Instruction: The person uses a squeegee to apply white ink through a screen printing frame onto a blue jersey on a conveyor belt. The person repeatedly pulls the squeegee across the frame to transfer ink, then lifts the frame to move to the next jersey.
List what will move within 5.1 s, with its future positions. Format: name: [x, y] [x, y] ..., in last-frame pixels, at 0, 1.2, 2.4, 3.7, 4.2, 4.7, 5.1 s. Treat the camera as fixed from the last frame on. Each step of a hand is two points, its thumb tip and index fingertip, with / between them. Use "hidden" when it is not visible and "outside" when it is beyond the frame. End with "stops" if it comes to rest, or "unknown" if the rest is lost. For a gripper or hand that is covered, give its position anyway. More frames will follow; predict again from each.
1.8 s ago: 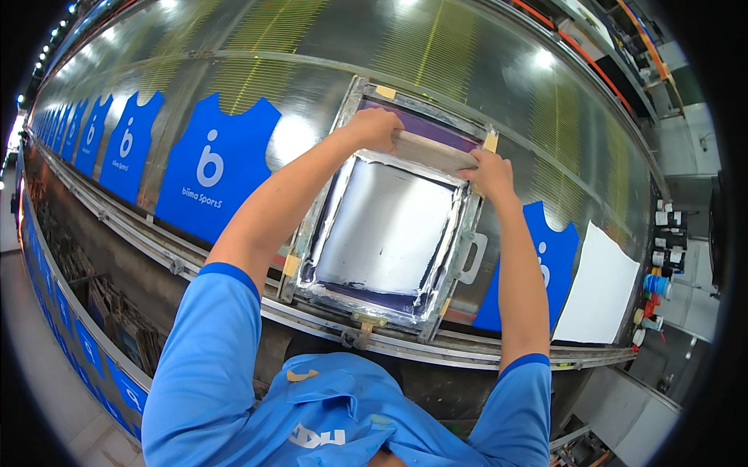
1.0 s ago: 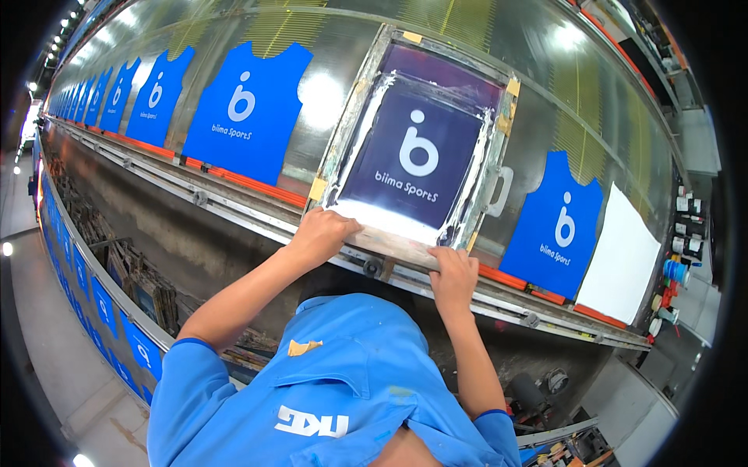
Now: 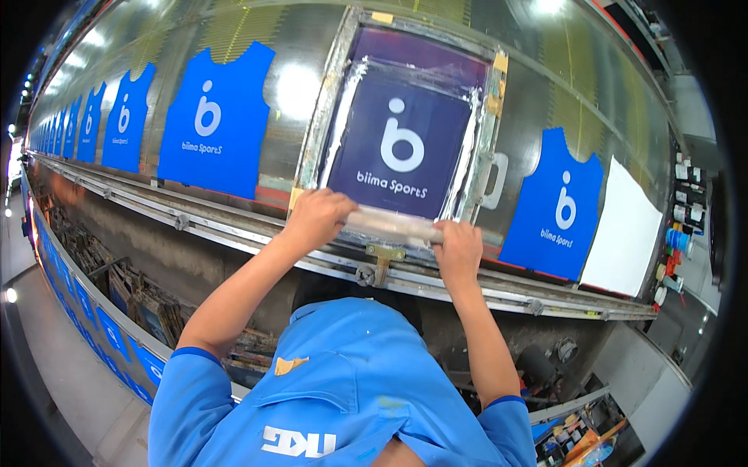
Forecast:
wooden squeegee: [393, 224] [402, 222] [430, 133] [215, 119] [254, 50] [214, 181] [222, 117]
metal screen printing frame: [403, 138] [403, 138] [410, 138] [231, 111] [224, 111] stops
left hand: [341, 218]/[354, 210] [364, 226]/[362, 212] [384, 136]/[400, 119] [191, 130]/[191, 124] [227, 68]/[229, 55] [189, 180]/[193, 173] [192, 126]/[196, 118]
right hand: [433, 241]/[439, 232] [444, 238]/[450, 228] [501, 143]/[504, 138] [301, 105]/[309, 102] [284, 58]/[296, 44] [249, 191]/[243, 180] [257, 123]/[259, 111]

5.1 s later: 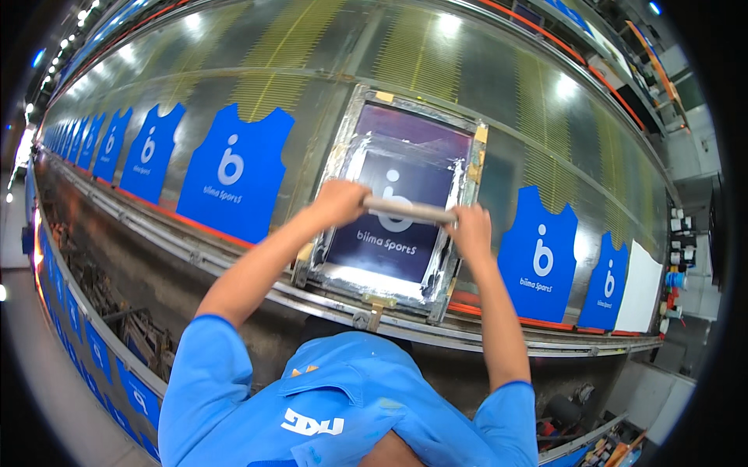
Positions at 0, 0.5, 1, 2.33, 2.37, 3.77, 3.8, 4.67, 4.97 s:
wooden squeegee: [406, 211] [404, 192] [393, 197] [380, 251] [386, 238] [249, 239] [253, 243] [289, 117] [283, 142]
metal screen printing frame: [395, 202] [395, 202] [395, 202] [395, 202] [395, 202] [272, 163] [275, 167] [268, 169] [268, 169]
left hand: [362, 211]/[365, 202] [365, 190]/[364, 181] [348, 195]/[352, 182] [380, 244]/[364, 230] [384, 232]/[369, 218] [233, 244]/[236, 235] [228, 245]/[233, 236] [260, 124]/[271, 114] [250, 149]/[260, 140]
right hand: [446, 227]/[449, 216] [438, 207]/[444, 202] [436, 215]/[440, 210] [422, 250]/[431, 243] [434, 236]/[441, 228] [353, 169]/[361, 164] [349, 170]/[356, 166] [318, 128]/[328, 112] [306, 155]/[319, 149]

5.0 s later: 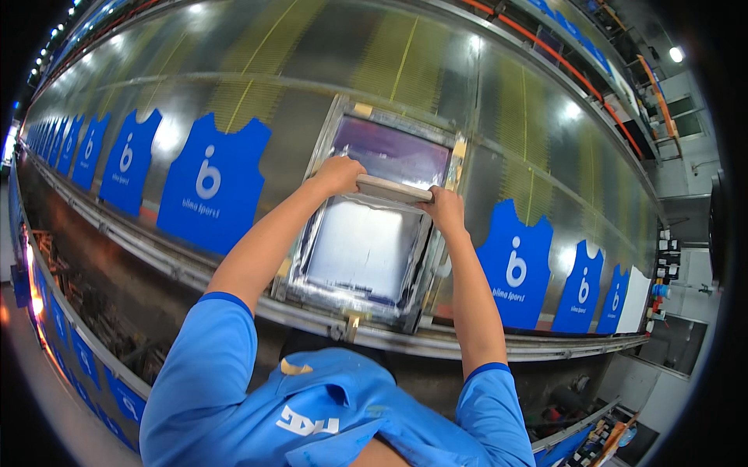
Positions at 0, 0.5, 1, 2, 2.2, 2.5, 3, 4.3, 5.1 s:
wooden squeegee: [393, 189] [351, 312] [404, 162] [406, 158] [396, 187] [355, 286] [360, 269] [307, 281] [229, 160]
metal screen printing frame: [374, 218] [374, 218] [374, 218] [374, 218] [374, 218] [374, 218] [374, 218] [318, 196] [205, 170]
left hand: [354, 192]/[362, 181] [307, 303]/[325, 293] [368, 168]/[374, 153] [369, 160]/[374, 149] [361, 186]/[364, 177] [318, 277]/[328, 268] [355, 276]/[338, 253] [273, 281]/[282, 269] [202, 163]/[210, 157]
right hand: [418, 207]/[430, 201] [391, 325]/[390, 310] [430, 184]/[445, 176] [429, 178]/[444, 173] [423, 205]/[437, 200] [393, 297]/[398, 288] [388, 281]/[402, 271] [417, 199]/[417, 196] [288, 182]/[296, 176]

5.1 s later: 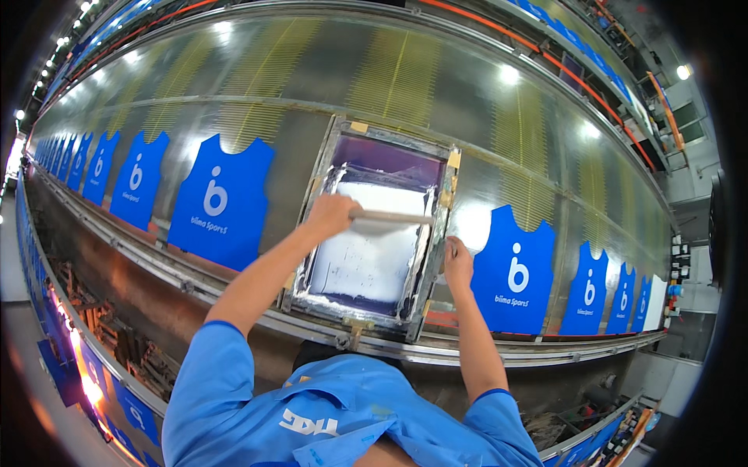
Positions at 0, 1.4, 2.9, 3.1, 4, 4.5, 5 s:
wooden squeegee: [387, 219] [389, 198] [381, 225] [362, 279] [389, 195] [386, 215] [331, 298]
metal screen printing frame: [374, 229] [374, 229] [374, 229] [374, 229] [374, 229] [375, 231] [331, 222]
left hand: [350, 220]/[358, 213] [354, 204]/[359, 190] [345, 220]/[351, 215] [326, 272]/[337, 266] [374, 204]/[360, 187] [358, 222]/[371, 209] [298, 299]/[307, 285]
right hand: [448, 242]/[452, 236] [422, 214]/[428, 208] [409, 239]/[422, 233] [399, 290]/[405, 281] [452, 236]/[457, 231] [451, 231]/[453, 225] [428, 215]/[428, 211]

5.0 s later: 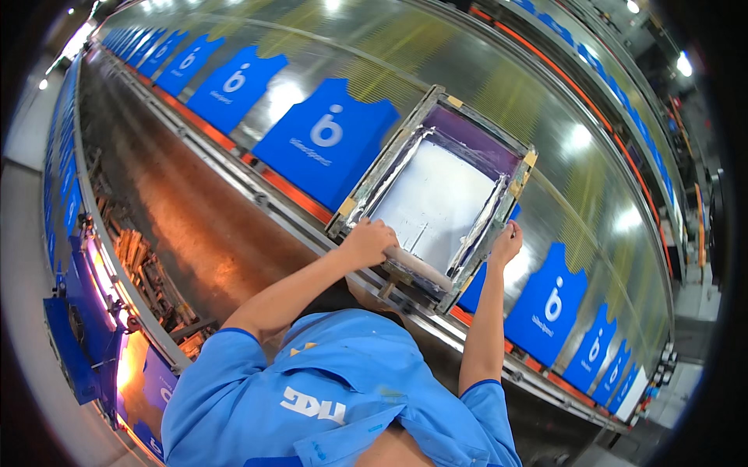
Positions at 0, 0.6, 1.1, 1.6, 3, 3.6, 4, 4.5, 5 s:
wooden squeegee: [413, 266] [311, 189] [383, 98] [327, 150] [302, 177] [309, 174] [314, 171] [321, 175] [382, 104]
metal screen printing frame: [437, 198] [348, 136] [342, 133] stops
left hand: [380, 256]/[394, 246] [280, 177]/[289, 174] [351, 98]/[361, 89] [301, 139]/[309, 134] [277, 161]/[288, 159] [352, 95]/[354, 88] [290, 156]/[297, 154] [309, 176]/[309, 161] [359, 101]/[370, 92]
right hand: [512, 226]/[511, 223] [415, 165]/[419, 163] [405, 116]/[416, 101] [350, 165]/[358, 164] [331, 201]/[336, 186] [398, 115]/[411, 114] [340, 190]/[347, 181] [338, 191]/[356, 186] [416, 166]/[421, 168]

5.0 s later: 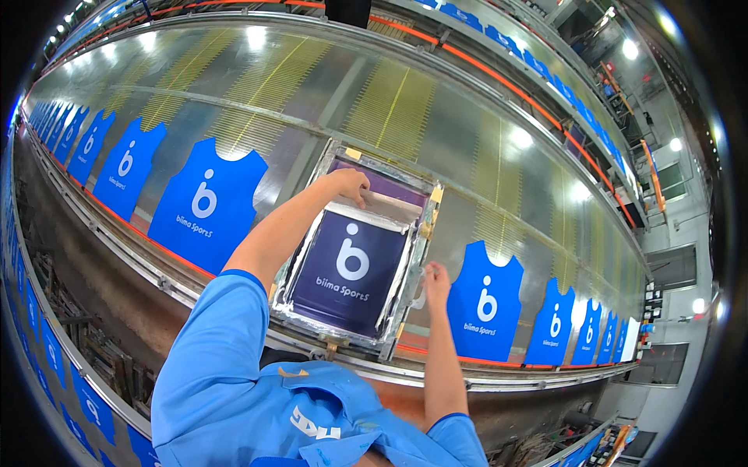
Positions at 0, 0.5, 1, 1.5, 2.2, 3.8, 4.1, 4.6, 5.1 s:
wooden squeegee: [383, 207] [358, 294] [254, 274] [203, 243] [243, 165] [202, 259] [237, 176] [237, 185] [204, 244]
metal screen printing frame: [355, 249] [355, 254] [259, 214] [217, 194] stops
left hand: [360, 209]/[364, 191] [323, 296]/[339, 284] [223, 277]/[224, 265] [176, 243]/[183, 234] [221, 174]/[225, 164] [176, 244]/[183, 240] [211, 179]/[212, 174] [210, 185]/[215, 176] [186, 246]/[185, 236]
right hand: [428, 264]/[430, 262] [433, 254]/[432, 250] [345, 224]/[346, 222] [291, 213]/[293, 210] [262, 179]/[279, 172] [226, 268]/[229, 260] [257, 191]/[270, 184] [255, 201]/[268, 193] [219, 261]/[231, 251]

